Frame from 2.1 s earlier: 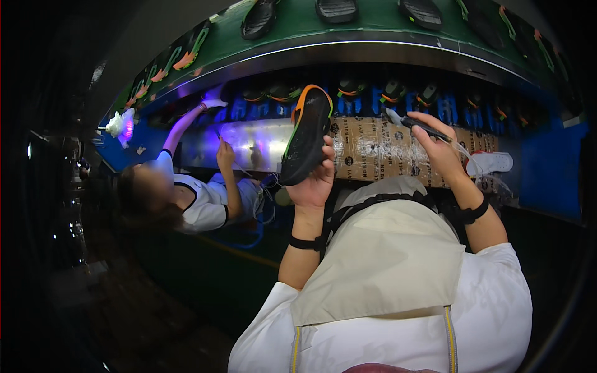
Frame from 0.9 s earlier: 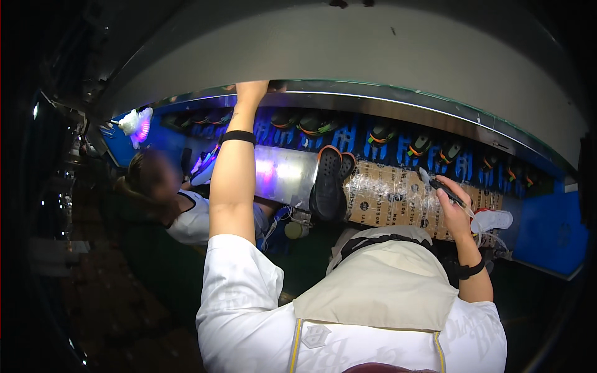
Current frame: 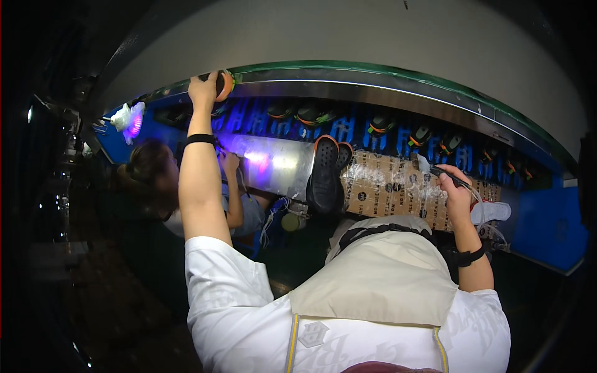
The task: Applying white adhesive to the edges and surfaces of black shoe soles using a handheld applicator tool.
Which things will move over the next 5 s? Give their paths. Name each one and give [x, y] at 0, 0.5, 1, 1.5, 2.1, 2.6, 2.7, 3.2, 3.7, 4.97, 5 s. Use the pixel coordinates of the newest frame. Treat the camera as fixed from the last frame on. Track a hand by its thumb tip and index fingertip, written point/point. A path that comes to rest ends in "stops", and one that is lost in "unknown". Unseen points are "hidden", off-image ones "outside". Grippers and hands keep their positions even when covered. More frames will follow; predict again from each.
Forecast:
handheld adhesive applicator with tube: [443, 173] [424, 168] [394, 148] [415, 195] [417, 158] [396, 190] [392, 196] [402, 198] [411, 212] [435, 180] [435, 181]
black sole with orange and green trim: [218, 86] [310, 153] [376, 179] [370, 165] [383, 181] [352, 170] [348, 166] [325, 146] [374, 128] [361, 199] [362, 200]
left hand: [213, 71]/[199, 72] [300, 145]/[321, 132] [336, 163]/[372, 149] [334, 148]/[372, 139] [345, 162]/[381, 148] [309, 157]/[345, 135] [302, 155]/[352, 134] [271, 141]/[343, 116] [318, 99]/[383, 95] [343, 182]/[366, 191] [347, 185]/[368, 192]
right hand: [441, 177]/[437, 169] [428, 169]/[421, 161] [391, 148]/[382, 141] [408, 201]/[403, 190] [411, 165]/[400, 152] [389, 201]/[385, 187] [385, 203]/[380, 191] [393, 209]/[389, 195] [399, 223]/[389, 210] [433, 181]/[427, 176] [431, 182]/[426, 177]

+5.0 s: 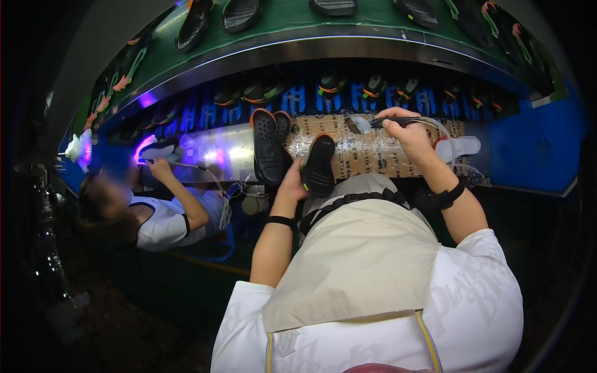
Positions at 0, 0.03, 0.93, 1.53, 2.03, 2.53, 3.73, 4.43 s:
handheld adhesive applicator with tube: [384, 122] [385, 123] [350, 158] [326, 99] [324, 126] [331, 128] [353, 162] [349, 153]
black sole with orange and green trim: [319, 165] [321, 166] [310, 117] [312, 125] [311, 121] [289, 111] [306, 80] [322, 93]
left hand: [296, 153]/[322, 156] [302, 155]/[325, 157] [290, 121]/[325, 111] [287, 123]/[315, 104] [284, 121]/[318, 101] [259, 120]/[292, 97] [273, 67]/[321, 71] [301, 67]/[321, 74]
right hand: [381, 124]/[375, 120] [381, 125]/[374, 122] [347, 165]/[343, 158] [323, 113]/[310, 96] [318, 135]/[305, 125] [324, 140]/[311, 128] [351, 172]/[334, 163] [347, 166]/[327, 156]

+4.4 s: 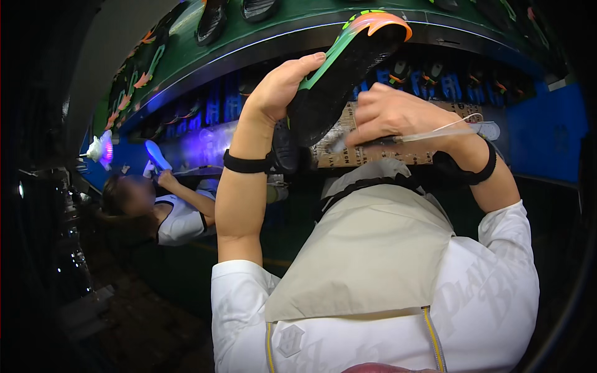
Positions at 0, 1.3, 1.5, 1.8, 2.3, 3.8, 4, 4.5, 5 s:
handheld adhesive applicator with tube: [371, 141] [348, 70] [343, 135] [342, 85] [356, 96] [392, 103] [391, 105] [390, 102] [411, 94]
black sole with orange and green trim: [340, 79] [323, 111] [308, 105] [312, 108] [300, 103] [319, 129] [315, 133] [312, 148] [312, 148]
left hand: [316, 53]/[338, 59] [293, 108]/[335, 101] [277, 104]/[306, 92] [286, 107]/[325, 99] [284, 114]/[301, 95] [300, 132]/[324, 124] [296, 142]/[316, 132] [269, 143]/[269, 140] [167, 86]/[163, 82]
right hand: [370, 154]/[348, 144] [340, 79]/[331, 63] [346, 149]/[323, 140] [334, 97]/[326, 77] [351, 100]/[344, 96] [386, 103]/[382, 99] [386, 108]/[382, 103] [388, 105]/[383, 99] [410, 97]/[406, 89]

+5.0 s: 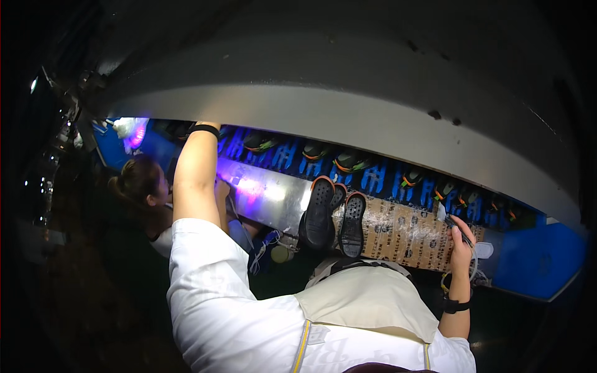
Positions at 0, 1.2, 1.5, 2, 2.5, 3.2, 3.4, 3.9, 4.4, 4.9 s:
handheld adhesive applicator with tube: [454, 225] [443, 219] [424, 203] [415, 208] [434, 204] [422, 240] [423, 240] [437, 246] [445, 255] [438, 253]
black sole with orange and green trim: hidden [349, 202] [386, 215] [392, 211] [397, 220] [388, 214] [384, 208] [377, 193] [413, 183] [442, 197]
left hand: [230, 100]/[227, 93] [351, 201]/[363, 189] [360, 211]/[394, 194] [364, 201]/[392, 188] [367, 211]/[397, 193] [359, 203]/[391, 187] [354, 199]/[391, 183] [332, 185]/[402, 174] [378, 163]/[429, 161] [449, 168]/[439, 184]
right hand: [453, 227]/[452, 218] [442, 220]/[436, 210] [420, 205]/[411, 196] [407, 213]/[403, 200] [425, 214]/[422, 197] [413, 252]/[408, 242] [417, 251]/[413, 240] [430, 261]/[426, 247] [438, 265]/[430, 256] [430, 259]/[423, 250]

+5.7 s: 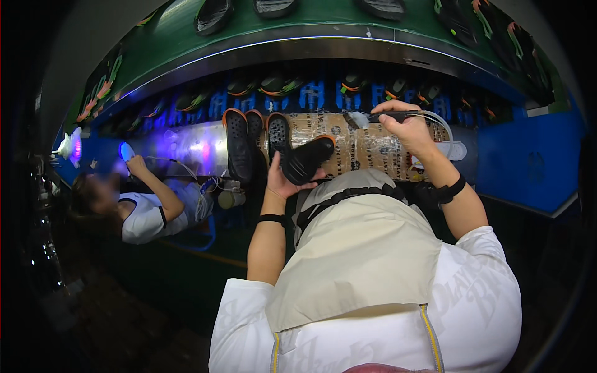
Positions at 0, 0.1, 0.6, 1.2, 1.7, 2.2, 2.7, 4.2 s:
handheld adhesive applicator with tube: [385, 117] [381, 119] [346, 88] [332, 111] [305, 93] [301, 127] [308, 171] [346, 162]
black sole with orange and green trim: [308, 159] [318, 164] [320, 126] [302, 117] [298, 124] [280, 121] [252, 110] [319, 90]
left hand: [274, 149]/[312, 152] [294, 151]/[324, 157] [298, 131]/[334, 120] [278, 123]/[306, 104] [269, 131]/[295, 108] [257, 130]/[288, 104] [236, 133]/[271, 104] [278, 71]/[308, 74]
right hand: [380, 120]/[374, 115] [375, 122]/[368, 117] [331, 89]/[328, 83] [321, 117]/[316, 105] [295, 103]/[287, 85] [292, 138]/[274, 126] [302, 175]/[281, 169] [337, 171]/[315, 164]

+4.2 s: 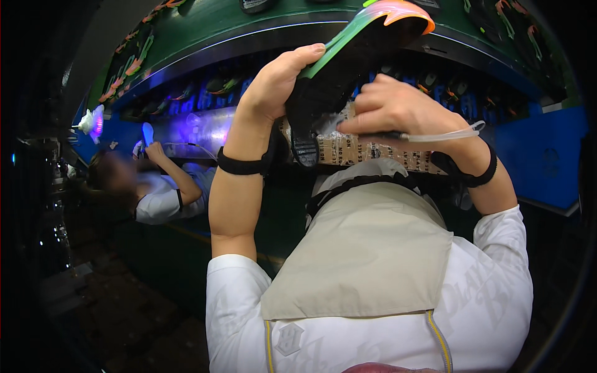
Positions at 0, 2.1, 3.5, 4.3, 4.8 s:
handheld adhesive applicator with tube: [375, 133] [367, 65] [375, 110] [347, 87] [363, 91]
black sole with orange and green trim: [350, 65] [326, 110] [291, 89] [320, 127] [283, 110]
left hand: [311, 45]/[339, 51] [298, 111]/[341, 103] [302, 114]/[278, 83] [290, 131]/[332, 121] [244, 111]/[289, 95]
right hand: [366, 144]/[345, 133] [355, 69]/[352, 63] [364, 110]/[358, 109] [340, 94]/[334, 80] [366, 95]/[355, 86]

